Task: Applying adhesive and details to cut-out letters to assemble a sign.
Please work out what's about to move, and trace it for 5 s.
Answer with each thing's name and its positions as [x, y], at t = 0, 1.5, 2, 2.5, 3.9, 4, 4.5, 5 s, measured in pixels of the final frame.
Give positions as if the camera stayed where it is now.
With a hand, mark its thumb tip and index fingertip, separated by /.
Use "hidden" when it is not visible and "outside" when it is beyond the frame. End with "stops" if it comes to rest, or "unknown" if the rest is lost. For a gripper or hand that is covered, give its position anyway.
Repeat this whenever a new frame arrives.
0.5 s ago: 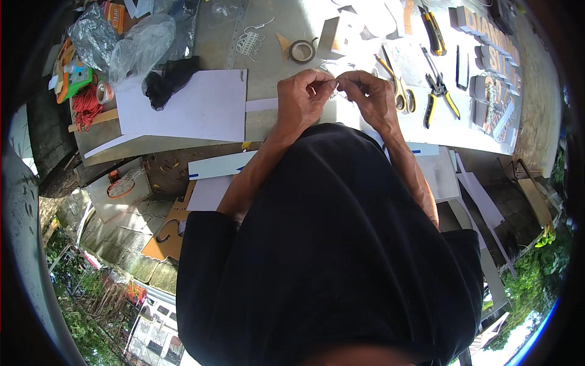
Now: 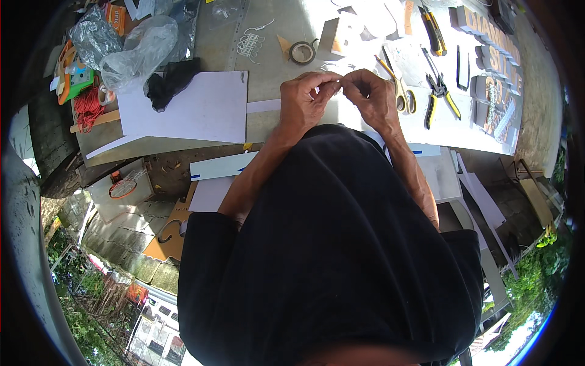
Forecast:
thin white LED wire string: [337, 89] [337, 98] [338, 101] [339, 107] [336, 115] stops
left hand: [338, 83]/[337, 79] [339, 92]/[338, 90] [340, 93]/[337, 91] [341, 100]/[342, 97] [346, 111]/[344, 93] [346, 110]/[344, 101] [342, 103]/[343, 101] [342, 106]/[341, 103]
right hand: [346, 84]/[346, 83] [354, 90]/[352, 81] [350, 95]/[349, 90] [354, 101]/[353, 98] [354, 104]/[353, 98] [356, 102]/[355, 96] [359, 106]/[355, 95] [355, 107]/[354, 101]

